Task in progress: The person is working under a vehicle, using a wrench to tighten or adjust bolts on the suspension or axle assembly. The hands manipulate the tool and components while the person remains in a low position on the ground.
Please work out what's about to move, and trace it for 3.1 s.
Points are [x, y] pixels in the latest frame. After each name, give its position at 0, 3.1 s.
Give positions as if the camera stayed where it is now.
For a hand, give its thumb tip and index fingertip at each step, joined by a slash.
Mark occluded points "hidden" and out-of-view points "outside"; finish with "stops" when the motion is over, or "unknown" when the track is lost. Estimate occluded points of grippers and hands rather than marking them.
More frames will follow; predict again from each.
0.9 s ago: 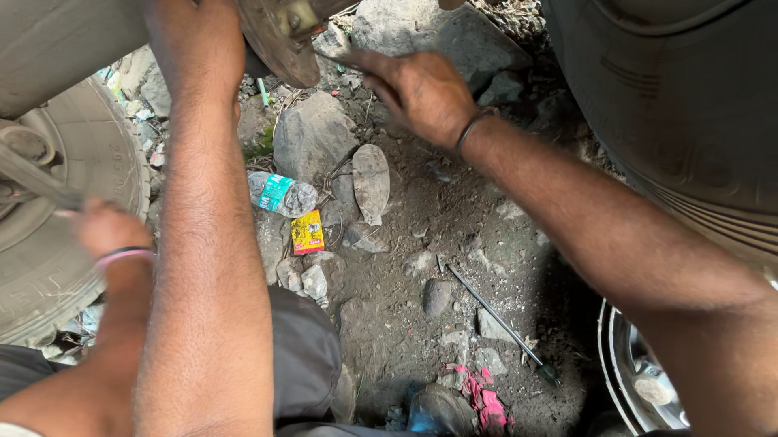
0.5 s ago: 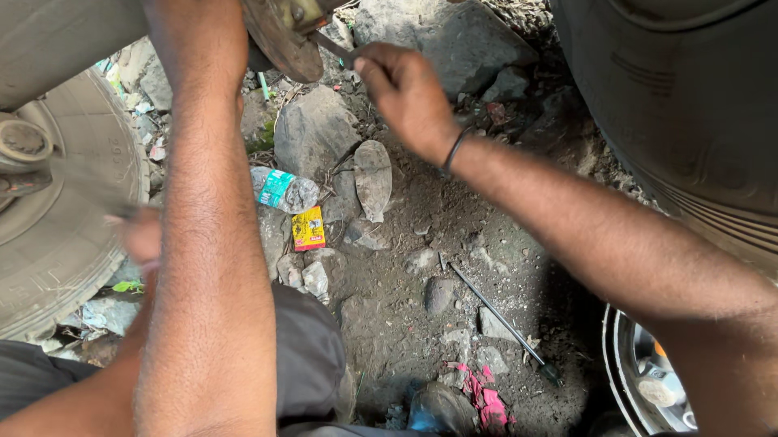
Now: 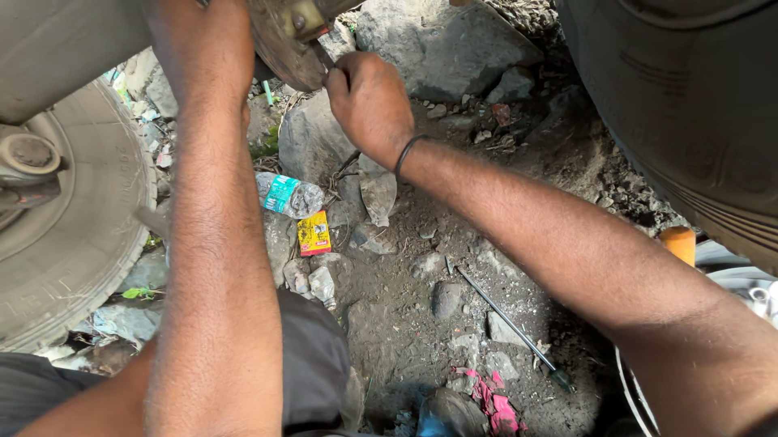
right hand: [337, 66]/[334, 79] [272, 5]/outside

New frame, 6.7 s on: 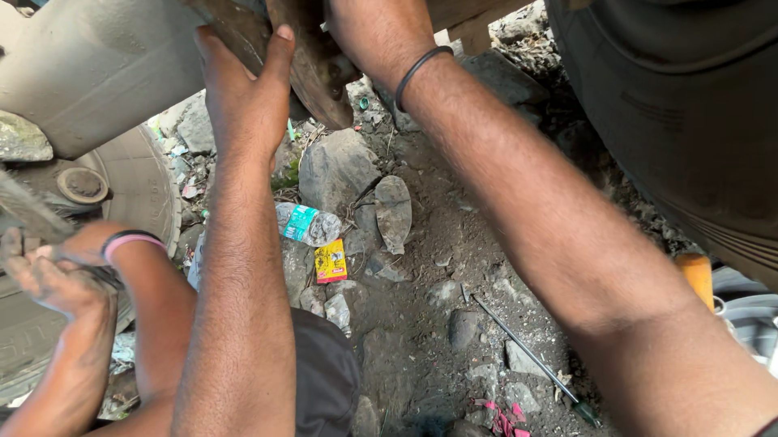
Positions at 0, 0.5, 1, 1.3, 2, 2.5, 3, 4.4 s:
flat metal scraper blade with dark handle: hidden hidden hidden hidden [364, 89] [422, 44] [480, 4] [362, 74]
left hand: [286, 37]/[201, 21] [289, 38]/[206, 17] [284, 34]/[193, 26] [277, 36]/[192, 29] [280, 49]/[193, 37] [287, 55]/[186, 43] [303, 64]/[186, 45] [303, 61]/[190, 44]

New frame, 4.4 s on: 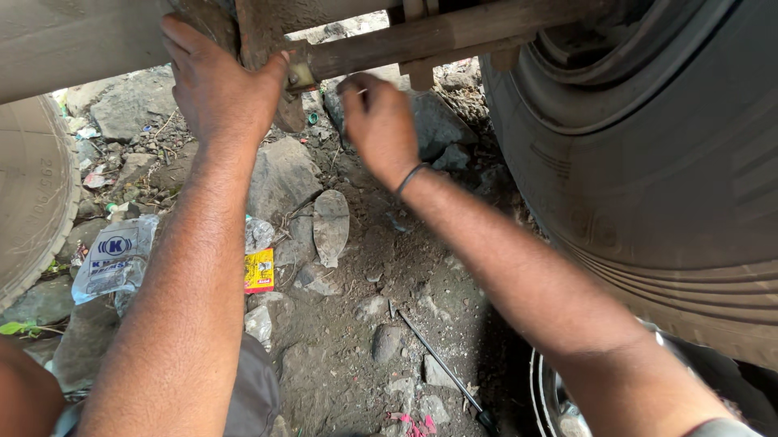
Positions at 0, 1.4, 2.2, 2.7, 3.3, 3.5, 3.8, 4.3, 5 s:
flat metal scraper blade with dark handle: [342, 86] [334, 134] [339, 158] [330, 157] [328, 158] [316, 149] [329, 157] [318, 142] [317, 141]
left hand: [283, 63]/[164, 20] [280, 50]/outside [285, 41]/[210, 10] [283, 37]/[222, 16] [283, 43]/[205, 5] [284, 38]/[213, 10] [286, 35]/[219, 10] [288, 33]/[232, 18] [284, 34]/[229, 16]
right hand: [348, 84]/[345, 79] [334, 136]/[324, 149] [340, 157]/[349, 164] [342, 155]/[342, 156] [326, 160]/[336, 161] [327, 154]/[335, 155] [330, 167]/[335, 164] [328, 155]/[333, 150] [323, 154]/[330, 150]

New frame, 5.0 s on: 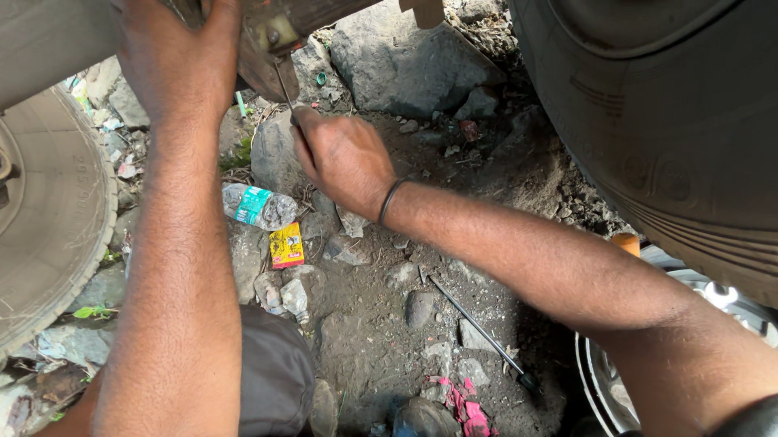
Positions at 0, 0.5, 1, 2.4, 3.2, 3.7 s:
flat metal scraper blade with dark handle: [294, 119] [317, 125] [313, 133] [315, 127] [300, 123] [300, 124]
left hand: outside [225, 18]/outside [224, 24]/outside [240, 7]/outside stops
right hand: [303, 134]/[312, 127] [327, 142]/[327, 124] [312, 149]/[320, 150] [318, 122]/[302, 137] [297, 121]/[280, 129] [302, 123]/[292, 134]

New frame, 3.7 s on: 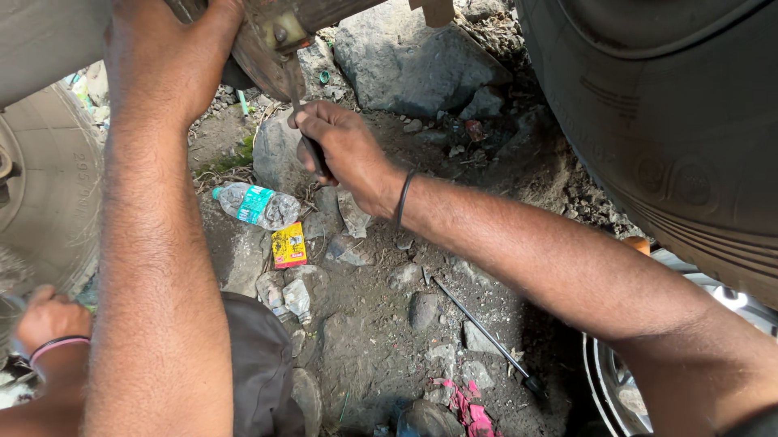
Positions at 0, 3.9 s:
flat metal scraper blade with dark handle: [300, 119] [328, 85]
right hand: [303, 118]/[291, 129] [338, 96]/[329, 94]

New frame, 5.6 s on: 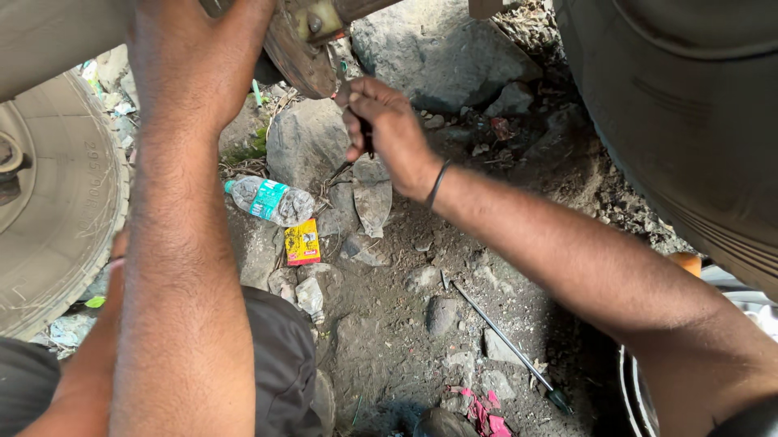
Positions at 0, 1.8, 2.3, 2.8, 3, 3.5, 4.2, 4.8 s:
flat metal scraper blade with dark handle: [349, 95] [314, 115] [325, 121] [324, 106] [323, 103] [318, 114] [320, 94] hidden
right hand: [356, 95]/[340, 99] [320, 117]/[304, 126] [328, 121]/[313, 127] [327, 105]/[319, 122] [325, 101]/[317, 120] [319, 121]/[312, 136] [320, 97]/[315, 100] [336, 99]/[306, 44]

